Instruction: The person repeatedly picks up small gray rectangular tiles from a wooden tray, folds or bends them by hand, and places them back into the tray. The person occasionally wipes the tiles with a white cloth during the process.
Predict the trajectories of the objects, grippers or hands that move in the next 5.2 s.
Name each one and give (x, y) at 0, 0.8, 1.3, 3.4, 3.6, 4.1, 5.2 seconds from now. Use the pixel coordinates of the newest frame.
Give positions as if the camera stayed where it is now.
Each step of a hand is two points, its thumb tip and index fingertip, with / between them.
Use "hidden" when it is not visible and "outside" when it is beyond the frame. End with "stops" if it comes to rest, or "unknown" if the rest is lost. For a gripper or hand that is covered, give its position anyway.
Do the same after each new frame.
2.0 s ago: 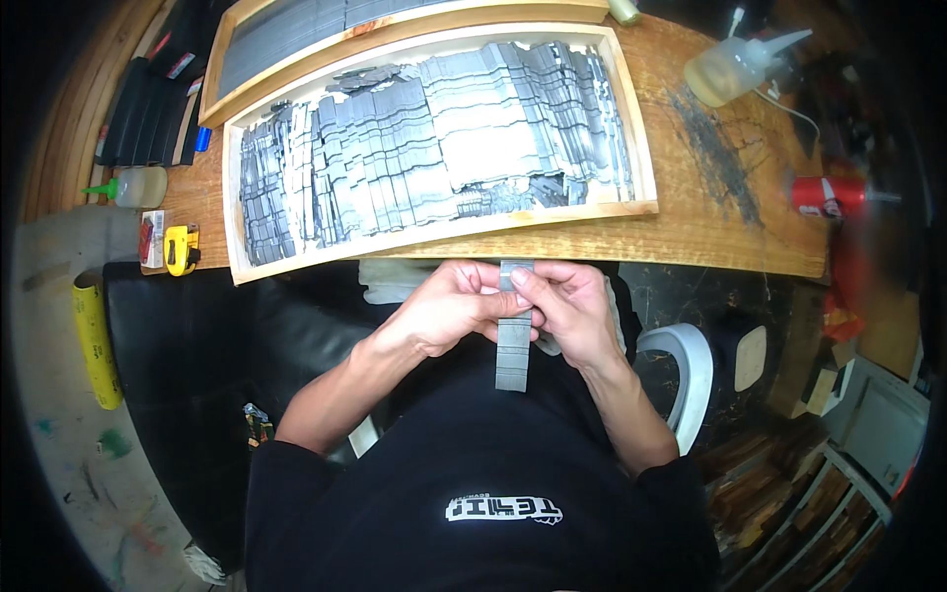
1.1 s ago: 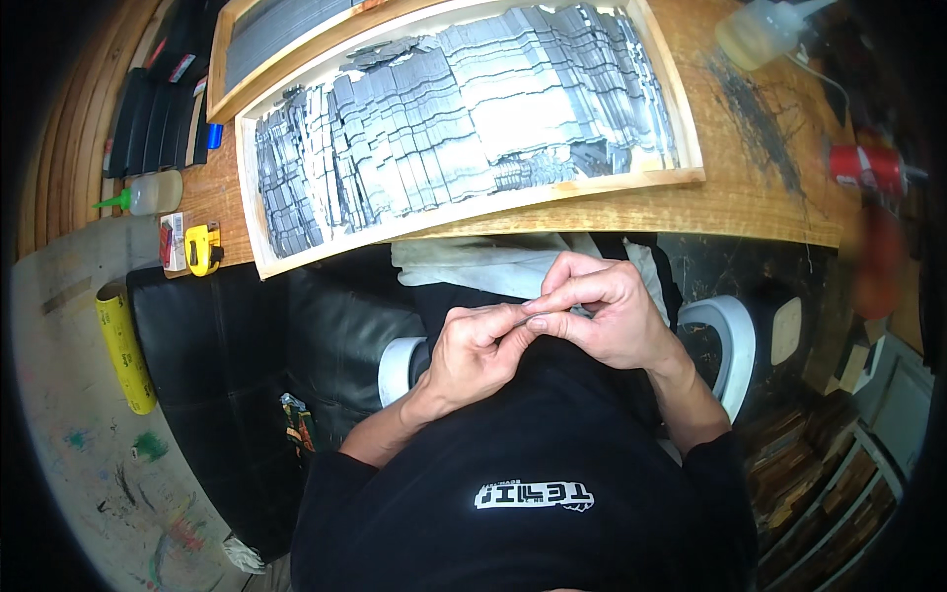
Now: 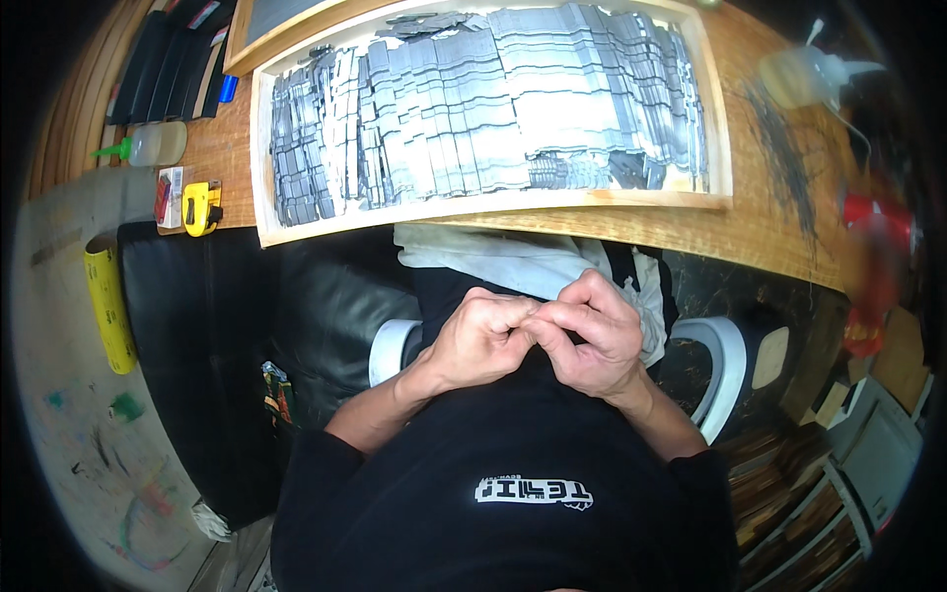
gray rectangular tile strip: (528, 320) (529, 316) (540, 306) (518, 331) (581, 289) (553, 295) (537, 315)
left hand: (544, 328)/(555, 320) (538, 317)/(550, 308) (563, 317)/(569, 312) (526, 327)/(546, 308) (565, 270)/(610, 256) (560, 297)/(578, 271) (548, 321)/(564, 298)
right hand: (532, 321)/(536, 309) (534, 301)/(534, 297) (547, 300)/(547, 284) (522, 336)/(524, 315) (574, 303)/(582, 260) (552, 322)/(551, 285) (547, 325)/(555, 306)

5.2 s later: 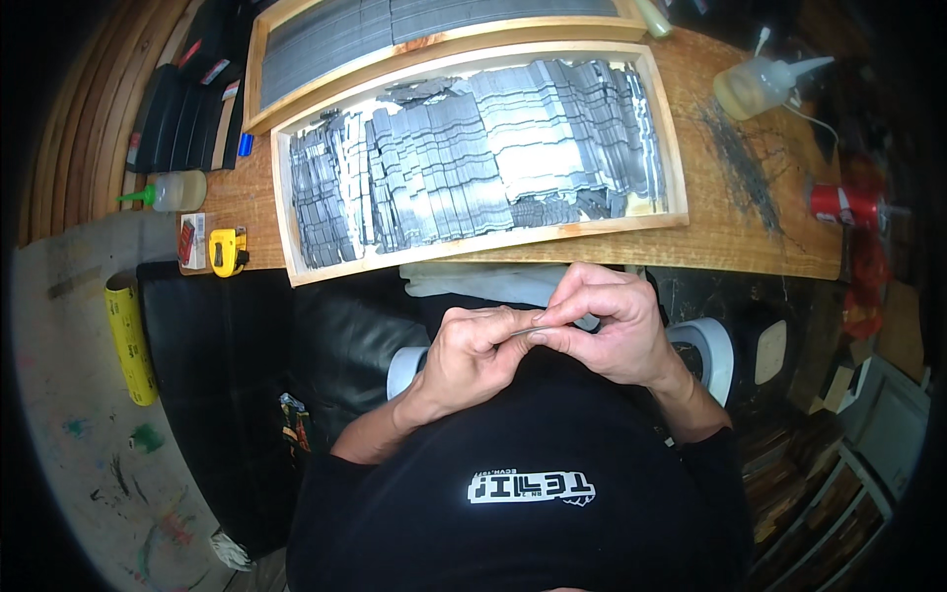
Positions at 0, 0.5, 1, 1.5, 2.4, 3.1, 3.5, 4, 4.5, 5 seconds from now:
gray rectangular tile strip: (528, 330) (529, 334) (531, 334) (531, 330) (548, 306) (531, 325) (531, 330) (529, 331) (545, 328) (534, 325)
left hand: (539, 335)/(551, 315) (532, 340)/(551, 317) (530, 339)/(551, 318) (537, 336)/(553, 315) (555, 299)/(583, 272) (544, 330)/(549, 315) (542, 333)/(547, 326) (542, 334)/(550, 326) (554, 335)/(564, 318) (546, 333)/(554, 323)
right hand: (536, 338)/(541, 322) (539, 341)/(545, 327) (542, 341)/(551, 329) (544, 333)/(553, 324) (562, 311)/(567, 284) (533, 332)/(531, 314) (534, 336)/(532, 320) (531, 338)/(531, 323) (548, 314)/(550, 308) (537, 336)/(537, 316)

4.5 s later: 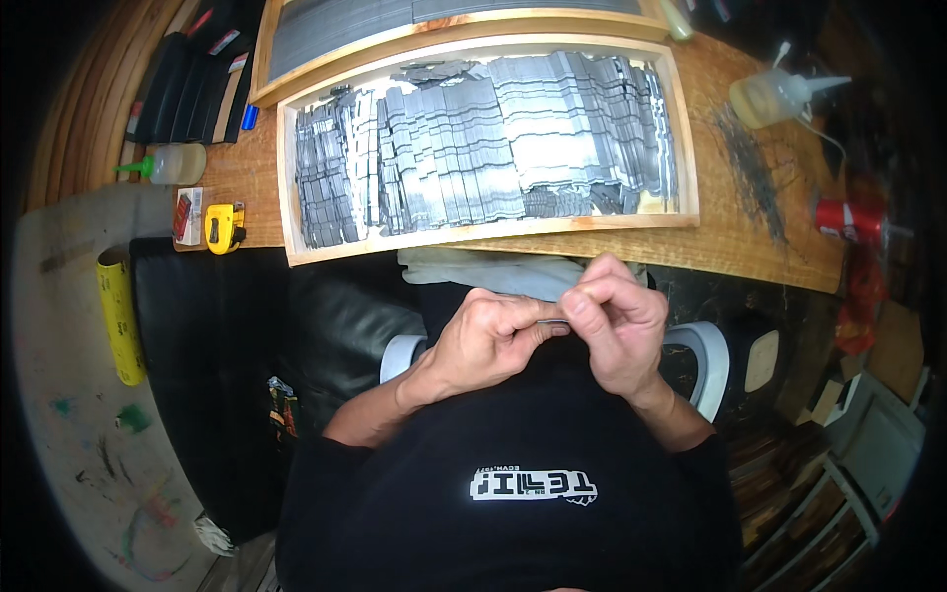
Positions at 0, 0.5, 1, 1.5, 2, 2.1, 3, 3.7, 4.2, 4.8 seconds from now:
gray rectangular tile strip: (550, 321) (539, 318) (539, 320) (543, 318) (542, 318) (542, 318) (559, 309) (571, 284) (549, 305) (579, 293)
left hand: (558, 329)/(569, 312) (550, 326)/(558, 317) (549, 329)/(556, 317) (550, 329)/(559, 313) (548, 329)/(564, 306) (548, 328)/(565, 306) (550, 314)/(562, 295) (573, 271)/(607, 248) (557, 315)/(570, 298) (579, 282)/(611, 267)
right hand: (556, 307)/(557, 301) (542, 329)/(543, 309) (542, 328)/(542, 311) (542, 327)/(545, 308) (545, 326)/(552, 311) (545, 325)/(552, 311) (597, 303)/(601, 294) (583, 282)/(588, 254) (702, 203)/(706, 183) (594, 306)/(593, 267)

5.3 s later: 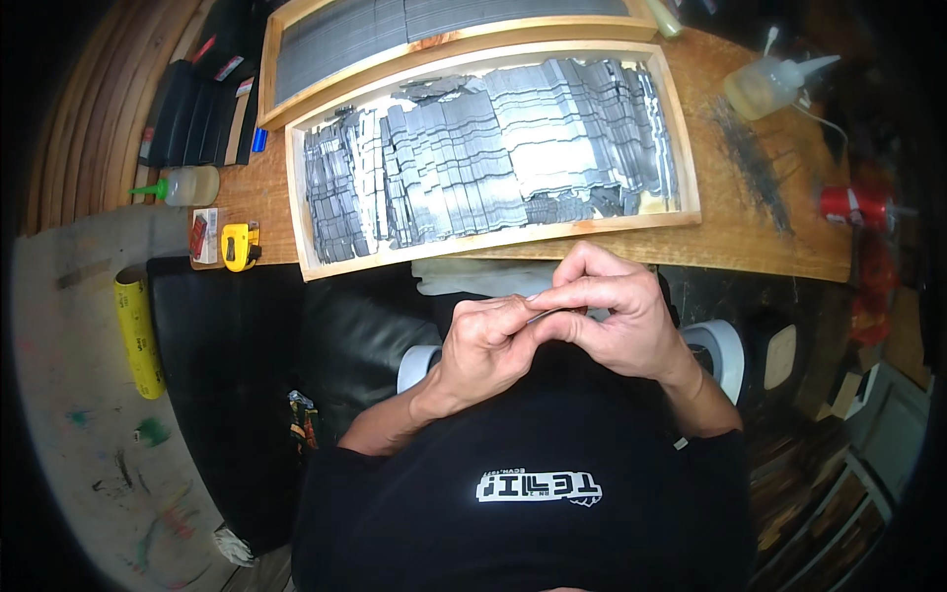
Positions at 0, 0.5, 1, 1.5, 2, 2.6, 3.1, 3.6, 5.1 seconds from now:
gray rectangular tile strip: (539, 315) (533, 320) (534, 318) (539, 319) (539, 319) (543, 316) (546, 311) (554, 295) (550, 317)
left hand: (550, 317)/(558, 301) (545, 323)/(554, 310) (545, 322)/(556, 311) (550, 324)/(558, 311) (552, 325)/(559, 311) (559, 321)/(564, 308) (563, 318)/(571, 297) (567, 292)/(589, 266) (564, 321)/(556, 325)
right hand: (542, 327)/(536, 303) (539, 328)/(532, 310) (535, 328)/(535, 310) (542, 326)/(541, 309) (543, 327)/(544, 312) (550, 320)/(551, 308) (748, 241)/(749, 239) (576, 297)/(571, 279) unknown

